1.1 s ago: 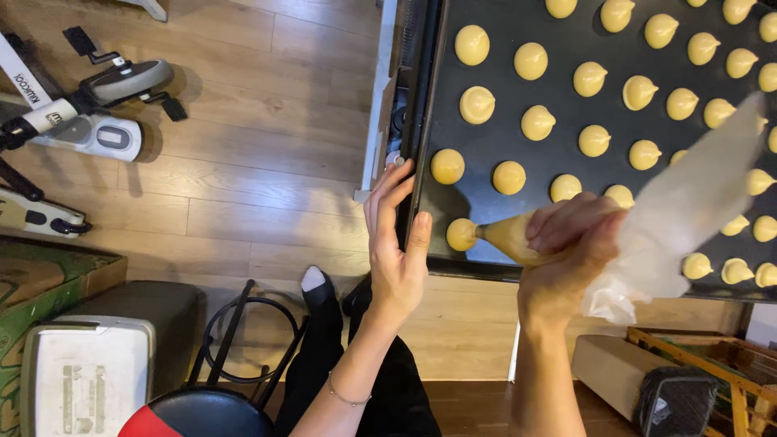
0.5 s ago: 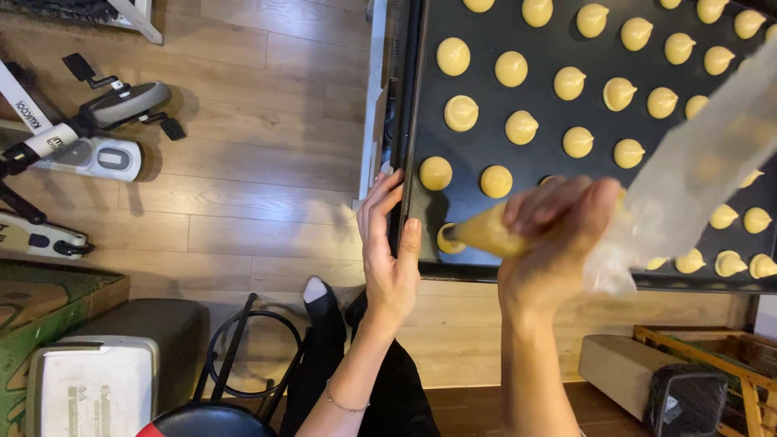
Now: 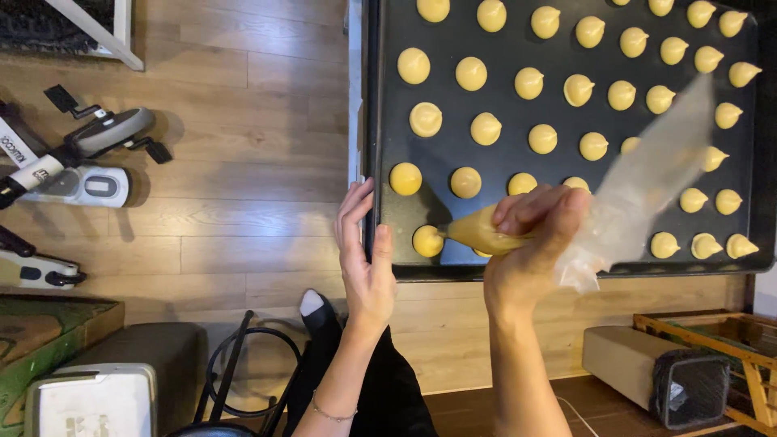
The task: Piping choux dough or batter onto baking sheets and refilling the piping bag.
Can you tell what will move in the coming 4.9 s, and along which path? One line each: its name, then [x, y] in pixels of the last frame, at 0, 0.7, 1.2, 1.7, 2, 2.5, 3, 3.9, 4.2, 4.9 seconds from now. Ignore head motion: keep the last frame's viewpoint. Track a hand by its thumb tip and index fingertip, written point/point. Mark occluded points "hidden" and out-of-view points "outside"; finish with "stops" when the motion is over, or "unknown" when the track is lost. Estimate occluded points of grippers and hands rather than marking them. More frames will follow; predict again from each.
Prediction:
piping bag with yellow batter: [561, 221] [672, 260] outside outside outside outside outside [776, 102] outside outside
left hand: [387, 224]/[377, 194] [395, 229]/[385, 199] [401, 302]/[389, 272] [654, 346]/[637, 367] [622, 256]/[627, 257] [562, 280]/[553, 282] [546, 289]/[540, 291] [594, 254]/[581, 265] [595, 250]/[586, 260] [593, 246]/[587, 258]
right hand: [579, 197]/[531, 227] [733, 242]/[694, 249] outside outside outside outside outside/[776, 111] outside/[763, 103] outside outside

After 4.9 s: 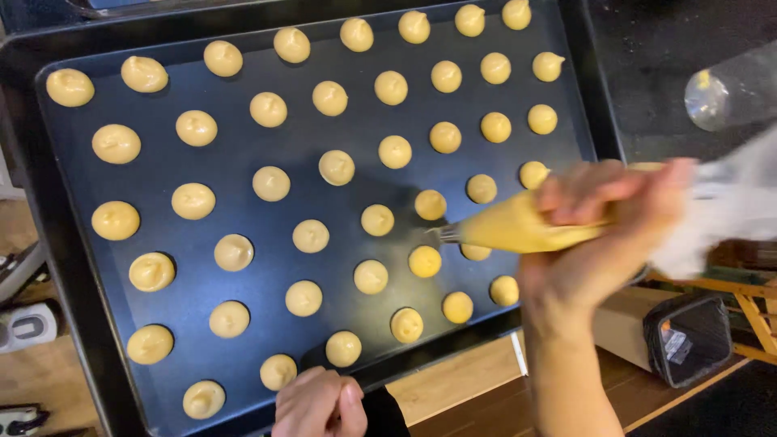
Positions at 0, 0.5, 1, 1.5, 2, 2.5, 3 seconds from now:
piping bag with yellow batter: [601, 212] [757, 421] outside [673, 211] [642, 191] [642, 223] [729, 217]
left hand: [348, 380]/[347, 394] [356, 389]/[349, 410] outside [523, 336]/[520, 346] [520, 337]/[513, 347] [518, 338]/[512, 347] [512, 329]/[506, 348]
right hand: [688, 181]/[605, 216] outside outside [730, 184]/[661, 206] [671, 151]/[618, 190] [652, 215]/[614, 225] outside/[763, 207]

